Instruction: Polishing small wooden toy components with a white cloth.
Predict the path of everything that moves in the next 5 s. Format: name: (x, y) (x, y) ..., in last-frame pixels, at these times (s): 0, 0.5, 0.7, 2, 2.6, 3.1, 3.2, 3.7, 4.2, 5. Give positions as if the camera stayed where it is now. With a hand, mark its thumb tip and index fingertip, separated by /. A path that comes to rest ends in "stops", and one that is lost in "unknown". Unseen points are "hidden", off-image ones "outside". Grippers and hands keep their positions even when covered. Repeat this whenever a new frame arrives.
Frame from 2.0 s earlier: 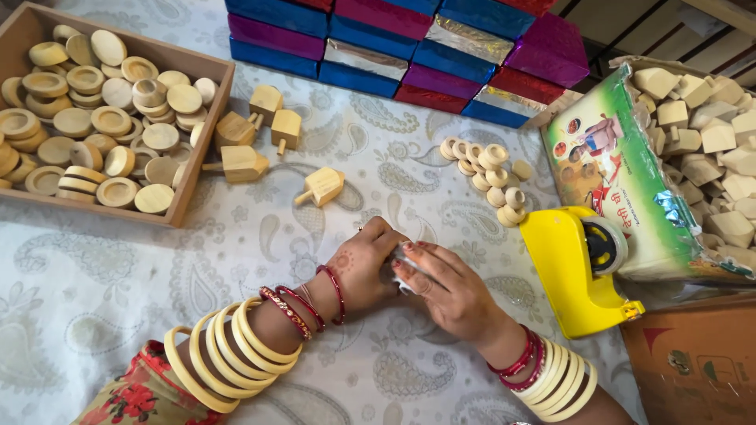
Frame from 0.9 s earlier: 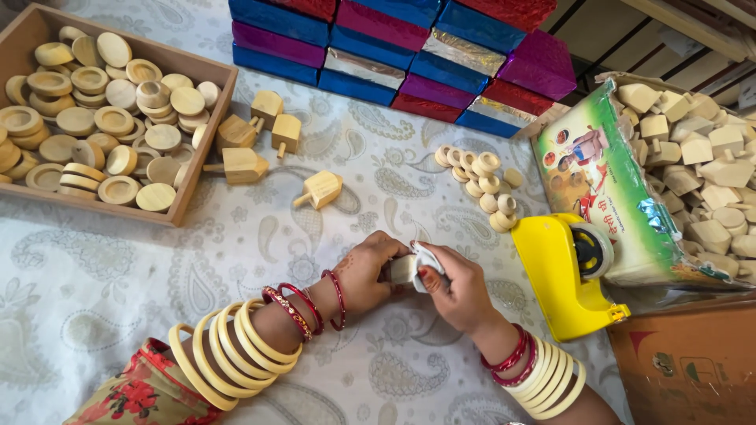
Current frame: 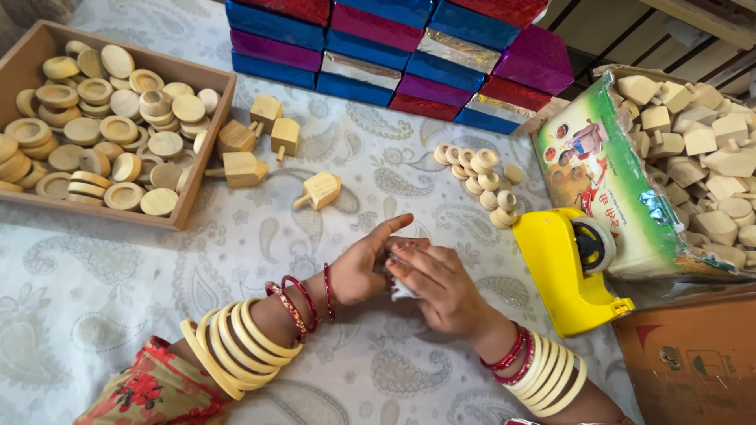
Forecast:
white polishing cloth: (402, 284) (453, 245) (420, 263) (437, 265) (419, 284) (417, 285) (417, 285) (415, 283) (433, 246) (409, 263)
wooden spinning top: (399, 242) (396, 236) (402, 247) (411, 265) (341, 174) (278, 163) (282, 166) (290, 170) (298, 174) (298, 174)
wooden spinning top: (320, 190) (320, 190) (320, 190) (320, 190) (320, 190) (320, 190) (320, 190) (323, 189) (403, 265) (381, 255)
left hand: (400, 283)/(408, 214) (381, 232)/(399, 208) (387, 235)/(409, 228) (406, 282)/(412, 243) (352, 196)/(329, 165) (286, 178)/(266, 150) (289, 179)/(270, 151) (343, 211)/(322, 175) (401, 277)/(408, 233) (383, 260)/(386, 237)
right hand: (412, 287)/(402, 259) (452, 240)/(448, 220) (435, 258)/(425, 229) (430, 263)/(424, 223) (417, 279)/(385, 258) (414, 283)/(379, 256) (415, 282)/(381, 255) (414, 282)/(382, 260) (440, 249)/(441, 223) (418, 272)/(411, 252)

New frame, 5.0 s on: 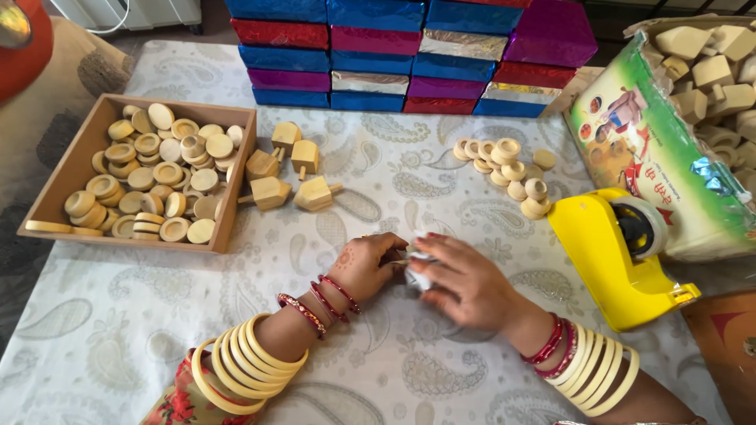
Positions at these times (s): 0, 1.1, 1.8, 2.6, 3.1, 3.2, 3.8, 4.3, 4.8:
white polishing cloth: (418, 270) (435, 246) (432, 259) (436, 248) (455, 257) (443, 259) (440, 281) (416, 265) (430, 263)
wooden spinning top: (402, 262) (418, 248) (415, 254) (419, 254) (403, 242) (407, 245) (411, 260) (399, 243) (418, 265)
left hand: (401, 267)/(402, 245) (392, 250)/(395, 247) (393, 255)/(397, 253) (393, 255)/(396, 252) (401, 250)/(393, 241) (408, 253)/(400, 240) (418, 289)/(412, 238) (404, 262)/(405, 222) (422, 284)/(416, 235)
right hand: (430, 278)/(417, 259) (452, 252)/(432, 241) (446, 263)/(421, 247) (452, 256)/(426, 243) (458, 257)/(449, 250) (454, 262)/(443, 255) (429, 273)/(425, 261) (425, 278)/(402, 244) (442, 268)/(441, 225)

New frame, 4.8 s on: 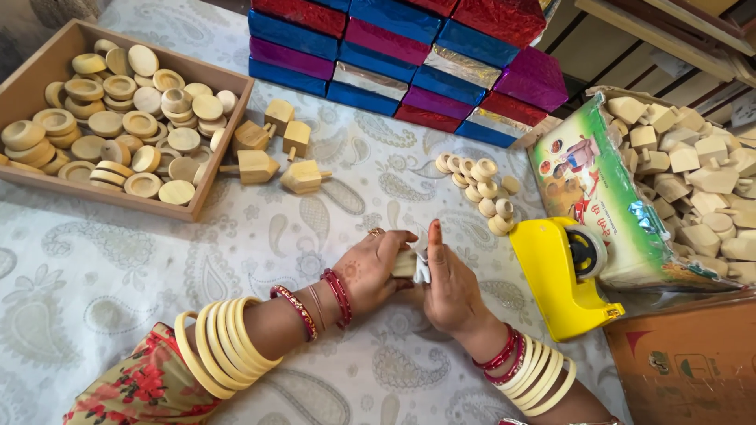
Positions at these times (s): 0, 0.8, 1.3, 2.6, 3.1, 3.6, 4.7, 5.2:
white polishing cloth: (421, 262) (443, 252) (440, 267) (441, 249) stops
wooden spinning top: (302, 177) (302, 177) (302, 177) (302, 177) (302, 177) (302, 177) (261, 194) (289, 183)
wooden spinning top: (404, 264) (417, 262) (418, 260) (287, 116) (281, 114) (285, 116) (294, 110) (294, 110)
left hand: (408, 282)/(409, 234) (412, 279)/(415, 246) (405, 251)/(406, 259) (266, 143)/(271, 122) (270, 134)/(274, 112) (270, 132)/(262, 116) (276, 188)/(265, 153) (295, 202)/(288, 167)
right hand: (428, 269)/(440, 226) (439, 263)/(452, 217) (442, 268)/(458, 239) (447, 242)/(422, 229) (438, 245)/(418, 231) stops

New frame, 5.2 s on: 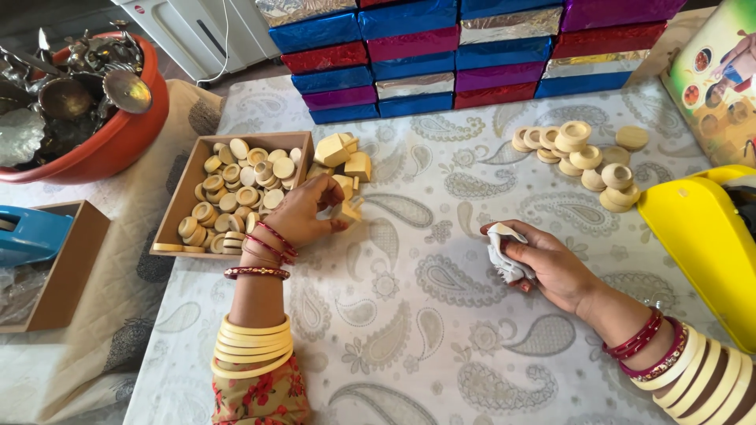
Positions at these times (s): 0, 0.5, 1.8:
wooden spinning top: (348, 210) (338, 193) (338, 193)
wooden spinning top: (341, 187) (325, 170) (329, 169)
left hand: (346, 229)/(336, 201) (330, 176)/(323, 156) (245, 170)/(223, 161)

